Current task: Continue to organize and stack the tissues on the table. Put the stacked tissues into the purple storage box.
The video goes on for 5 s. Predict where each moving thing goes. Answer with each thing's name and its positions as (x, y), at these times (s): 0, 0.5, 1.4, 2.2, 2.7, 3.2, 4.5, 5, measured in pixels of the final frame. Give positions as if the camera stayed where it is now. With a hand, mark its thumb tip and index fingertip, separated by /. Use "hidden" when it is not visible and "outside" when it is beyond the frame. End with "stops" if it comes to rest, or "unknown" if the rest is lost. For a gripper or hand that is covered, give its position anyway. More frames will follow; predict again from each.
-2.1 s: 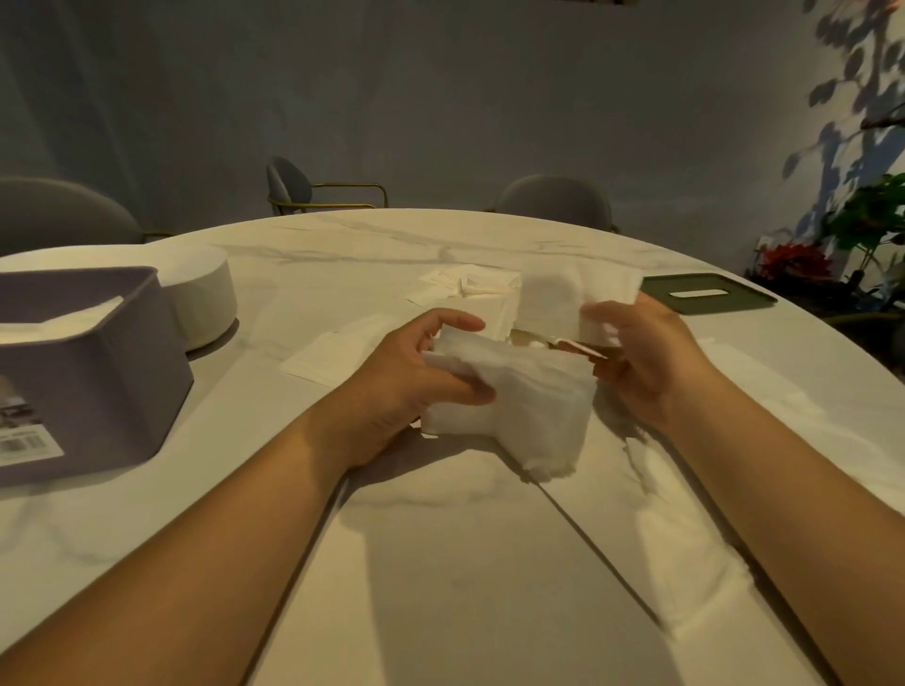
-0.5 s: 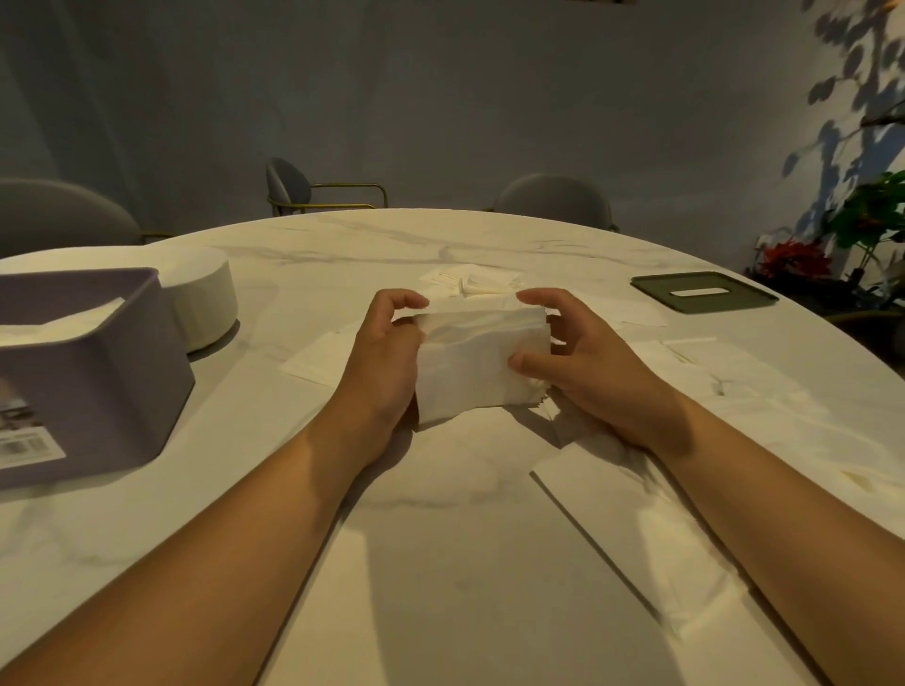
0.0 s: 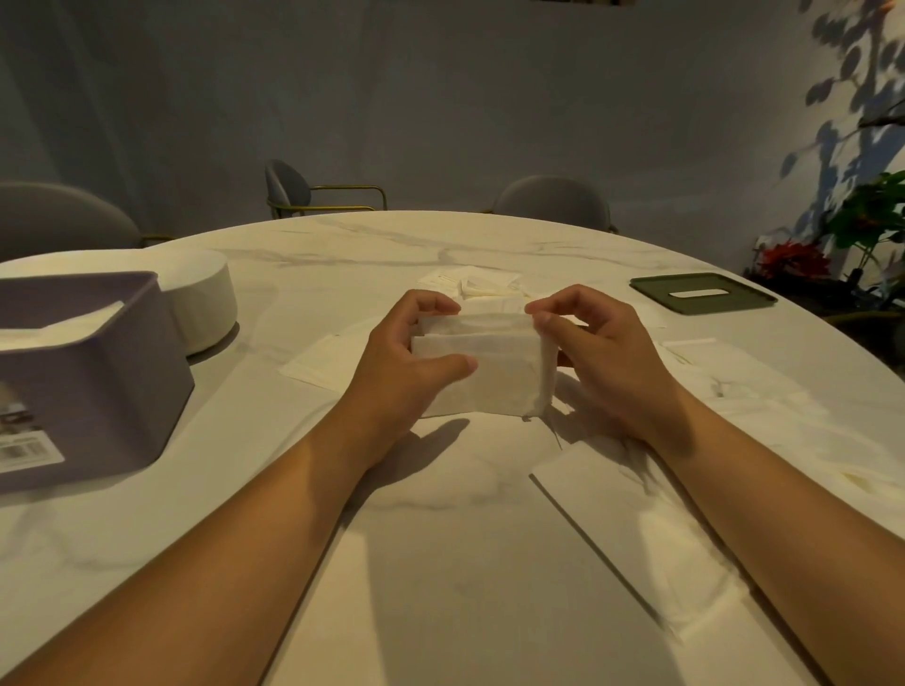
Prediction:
stack of white tissues: (484, 365) (483, 360) (486, 381) outside outside outside outside outside
stack of white tissues: (633, 530) (633, 530) (633, 530) (633, 530) (633, 530) (633, 530) (633, 530) (560, 470)
left hand: (477, 352)/(461, 304) (462, 349)/(433, 265) (498, 396)/(475, 339) outside outside outside (428, 353)/(452, 354) (431, 365)/(454, 355)
right hand: (537, 306)/(527, 308) (507, 366)/(511, 297) (500, 317)/(521, 293) outside outside/(7, 315) outside (520, 431)/(542, 378) (519, 437)/(512, 392)

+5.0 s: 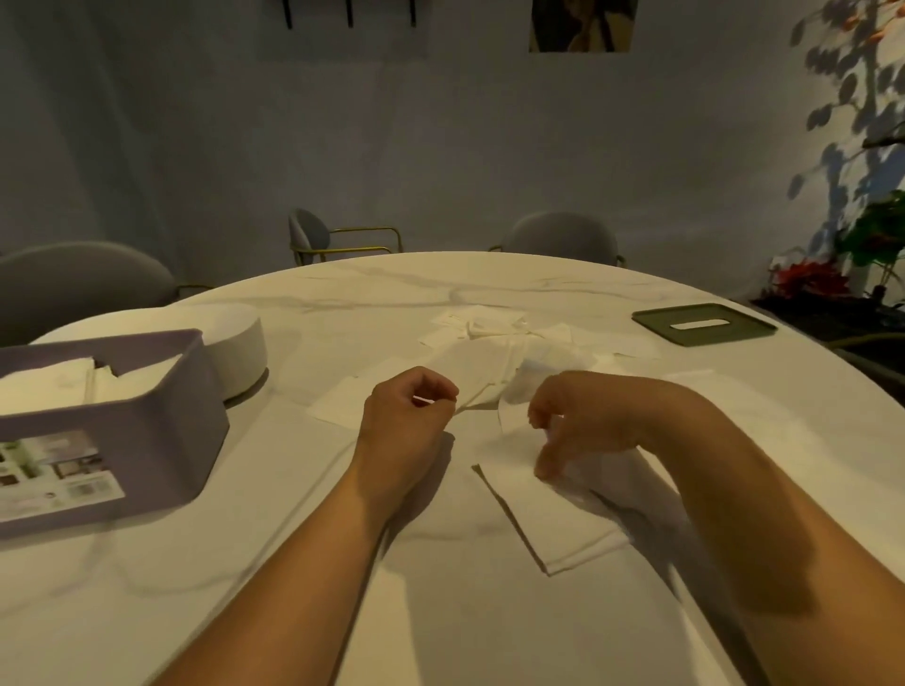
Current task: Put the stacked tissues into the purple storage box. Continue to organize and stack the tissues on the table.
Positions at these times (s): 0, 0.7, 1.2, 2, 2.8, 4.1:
stack of white tissues: (549, 502) (456, 413) (436, 432) (432, 426) (419, 429) (439, 442)
white folded tissue: hidden hidden (530, 394) (543, 334) (459, 435) hidden
left hand: (441, 405)/(460, 396) (438, 352)/(501, 371) (437, 383)/(475, 379) (426, 357)/(482, 388) (366, 362)/(447, 373) (405, 347)/(450, 379)
right hand: (523, 470)/(516, 428) (454, 419)/(434, 411) (532, 398)/(514, 383) (541, 330)/(548, 316) (453, 418)/(429, 419) (570, 420)/(563, 392)

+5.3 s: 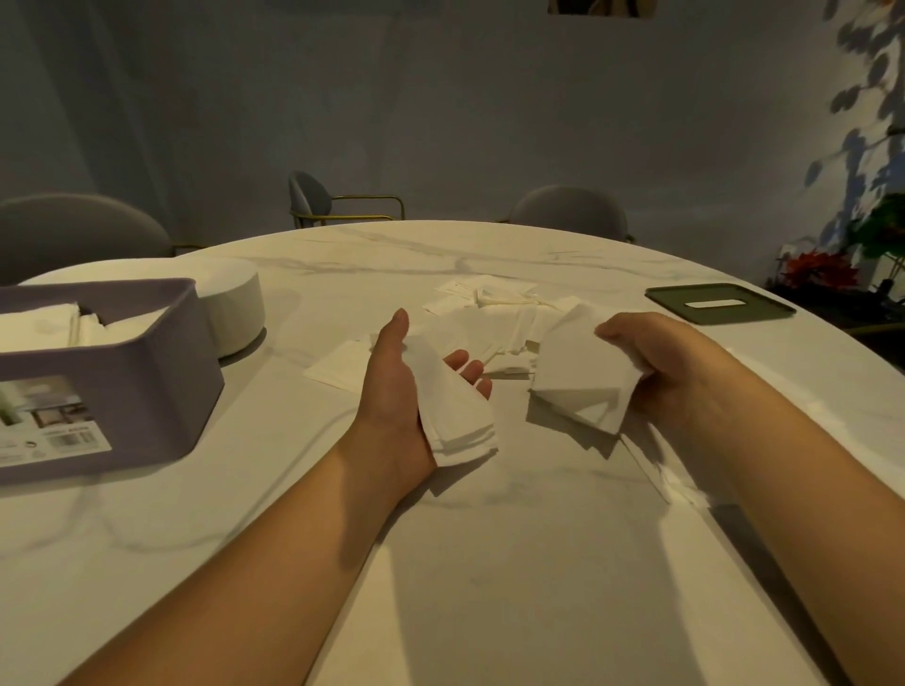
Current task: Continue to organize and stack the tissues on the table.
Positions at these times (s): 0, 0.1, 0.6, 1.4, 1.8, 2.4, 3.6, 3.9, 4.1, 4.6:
small bunch of white tissues: (583, 371) (581, 327) (470, 354) (457, 346) (461, 352) (519, 314) (456, 359) hidden hidden hidden
left hand: (415, 306)/(468, 348) (425, 305)/(476, 349) (393, 302)/(478, 323) (393, 294)/(473, 317) (388, 305)/(451, 317) (374, 302)/(447, 322) (416, 321)/(479, 340) (403, 317)/(464, 346) (406, 322)/(462, 347) (436, 346)/(490, 351)
right hand: (589, 331)/(593, 339) (592, 309)/(597, 302) (498, 373)/(453, 330) (494, 341)/(482, 337) (492, 378)/(477, 349) (554, 292)/(553, 282) (487, 342)/(476, 344) (631, 330)/(636, 339) (622, 376)/(617, 374) (632, 430)/(605, 396)

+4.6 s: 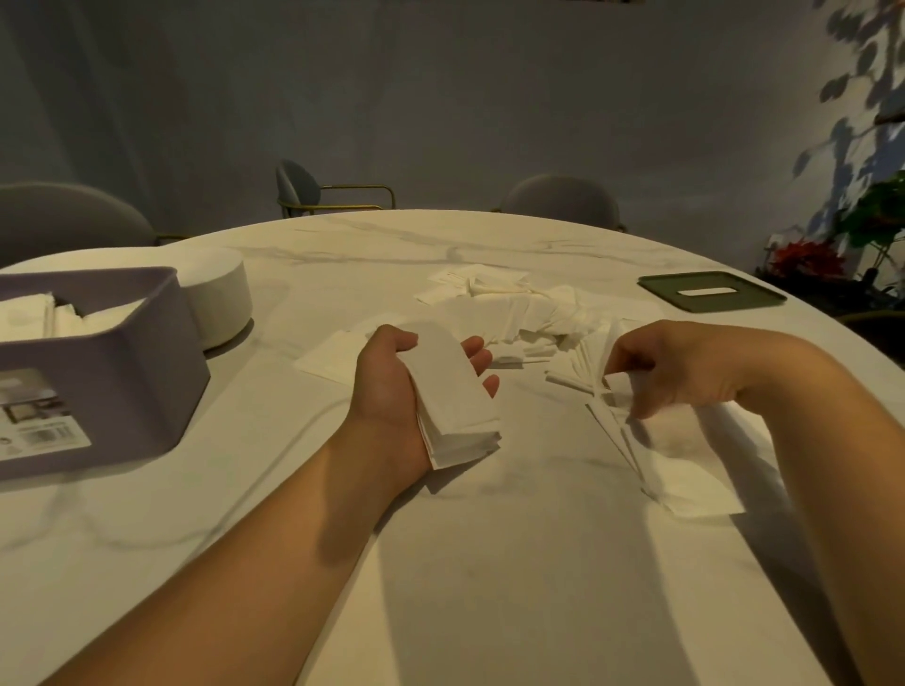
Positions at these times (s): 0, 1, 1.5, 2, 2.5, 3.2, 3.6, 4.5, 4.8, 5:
stack of white tissues: (450, 396) (451, 392) (453, 405) (449, 396) (452, 394) (446, 390) (432, 382) stops
small bunch of white tissues: (615, 375) (605, 293) (456, 348) (472, 305) (446, 342) (434, 351) hidden hidden hidden hidden
small bunch of white tissues: hidden hidden hidden hidden hidden hidden (647, 405) (576, 385) (599, 417) (592, 394)
left hand: (428, 335)/(484, 340) (422, 315)/(477, 342) (404, 295)/(479, 317) (398, 299)/(453, 306) (410, 284)/(473, 309) (400, 285)/(453, 314) (359, 291)/(459, 325) (379, 295)/(467, 337) (378, 291)/(457, 327) (382, 287)/(461, 327)
right hand: (627, 418)/(599, 385) (601, 281)/(623, 257) (439, 381)/(412, 316) (510, 283)/(506, 285) (463, 352)/(441, 341) (455, 377)/(437, 373) (619, 344)/(627, 342) (536, 320)/(531, 329) (535, 401)/(529, 330) (561, 391)/(550, 361)

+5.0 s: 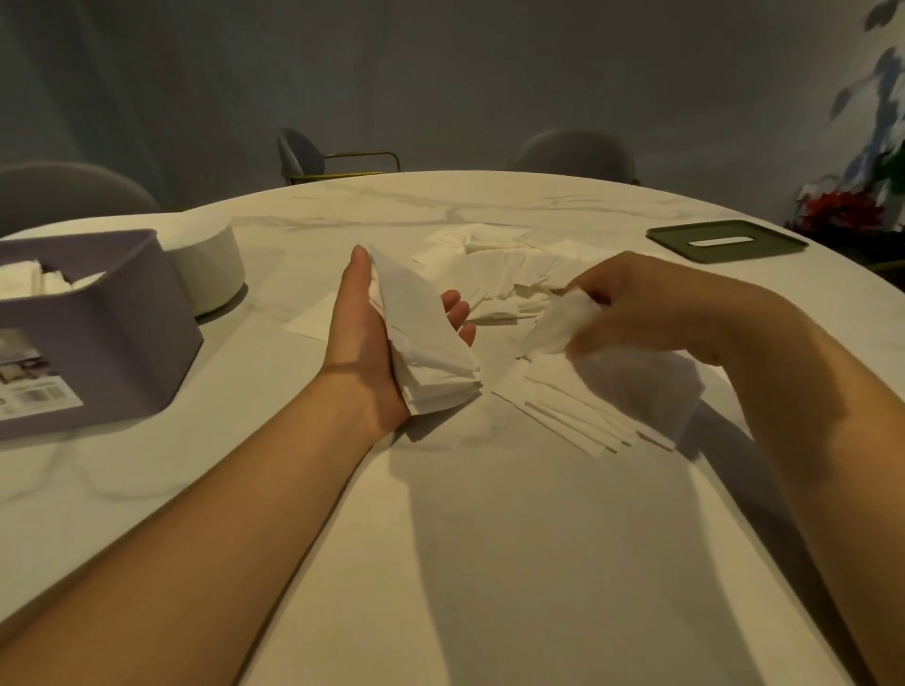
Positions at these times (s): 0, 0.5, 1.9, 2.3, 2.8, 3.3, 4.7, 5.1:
stack of white tissues: (426, 339) (428, 340) (437, 352) (427, 349) (442, 344) (435, 344) (441, 352) (439, 343)
small bunch of white tissues: (587, 347) (577, 323) (434, 302) (447, 267) (470, 219) hidden hidden hidden
small bunch of white tissues: (563, 410) (563, 410) (563, 410) (563, 410) (563, 410) (563, 410) (416, 280) (502, 213)
left hand: (363, 241)/(450, 282) (371, 248)/(456, 293) (375, 245)/(444, 275) (376, 258)/(438, 263) (387, 240)/(471, 260) (402, 244)/(446, 278) (403, 248)/(475, 273) (379, 245)/(450, 261)
right hand: (554, 345)/(544, 314) (566, 248)/(550, 252) (430, 325)/(423, 307) (486, 242)/(478, 246) (473, 255)/(463, 242) (573, 245)/(576, 257) (411, 285)/(399, 279) (518, 216)/(516, 200)

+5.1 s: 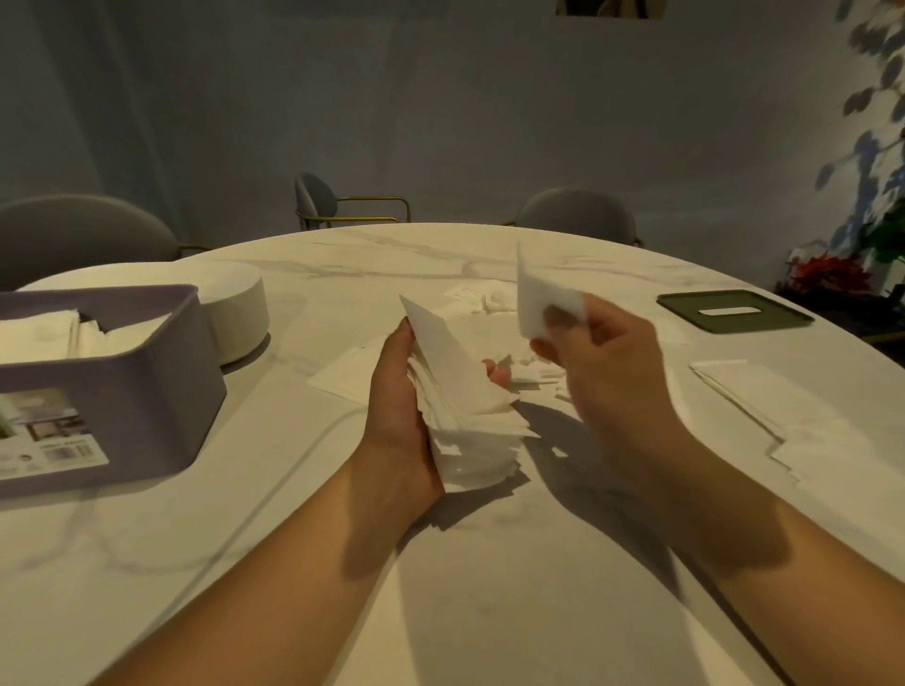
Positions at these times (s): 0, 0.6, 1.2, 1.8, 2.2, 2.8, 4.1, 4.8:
stack of white tissues: (467, 410) (459, 418) (459, 412) (458, 414) (452, 392) (488, 356) (500, 379) (500, 383)
small bunch of white tissues: (546, 300) (467, 369) (482, 357) (457, 372) hidden hidden hidden hidden
left hand: (414, 311)/(481, 330) (410, 311)/(501, 340) (404, 316)/(480, 338) (408, 301)/(495, 337) (421, 332)/(470, 325) (459, 380)/(445, 312) (435, 347)/(455, 353) (503, 387)/(458, 291)
right hand: (552, 294)/(553, 281) (475, 377)/(447, 359) (506, 344)/(496, 343) (475, 360)/(446, 348) (497, 348)/(476, 333) (515, 349)/(528, 299) (510, 371)/(526, 295) (521, 342)/(544, 291)

